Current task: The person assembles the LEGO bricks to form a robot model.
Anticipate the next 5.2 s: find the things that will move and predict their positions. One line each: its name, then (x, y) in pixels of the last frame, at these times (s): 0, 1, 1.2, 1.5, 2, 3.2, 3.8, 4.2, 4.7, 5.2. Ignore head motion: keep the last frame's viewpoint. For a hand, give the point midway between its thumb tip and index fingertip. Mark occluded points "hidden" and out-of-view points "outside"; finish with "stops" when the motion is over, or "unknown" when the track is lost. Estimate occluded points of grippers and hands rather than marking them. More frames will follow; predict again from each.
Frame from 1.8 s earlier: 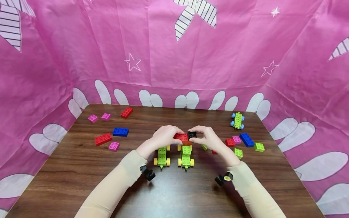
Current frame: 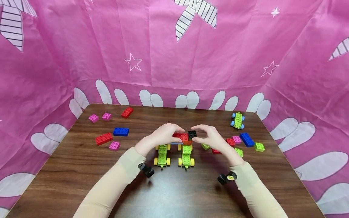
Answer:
lime green 2x2 brick: (206, 147) (206, 147) (206, 145) (206, 144) (206, 144) (201, 123) (183, 121) (175, 126) (173, 131) (172, 132)
left hand: (187, 138) (175, 137) (175, 137) (173, 137) (173, 138) (171, 138) stops
right hand: (195, 135) (211, 138) (211, 141) (209, 145) (208, 146) (202, 124) (184, 122) (176, 127) (173, 133) (172, 135)

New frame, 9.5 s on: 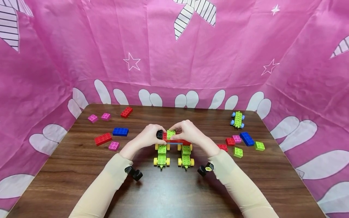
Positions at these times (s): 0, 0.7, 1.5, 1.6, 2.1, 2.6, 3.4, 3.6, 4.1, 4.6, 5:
left hand: (169, 139) (169, 139) (174, 135) stops
right hand: (172, 136) (173, 136) (181, 130) (184, 129) (204, 127) (228, 135) (243, 149) (242, 151) stops

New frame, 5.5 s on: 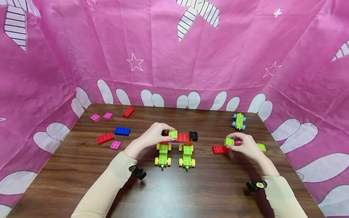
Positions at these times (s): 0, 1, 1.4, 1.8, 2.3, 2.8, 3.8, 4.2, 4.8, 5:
lime green 2x2 brick: (230, 142) (195, 124) (186, 129) (183, 133) stops
right hand: (231, 143) (196, 125) (187, 130) (183, 134) (182, 136) stops

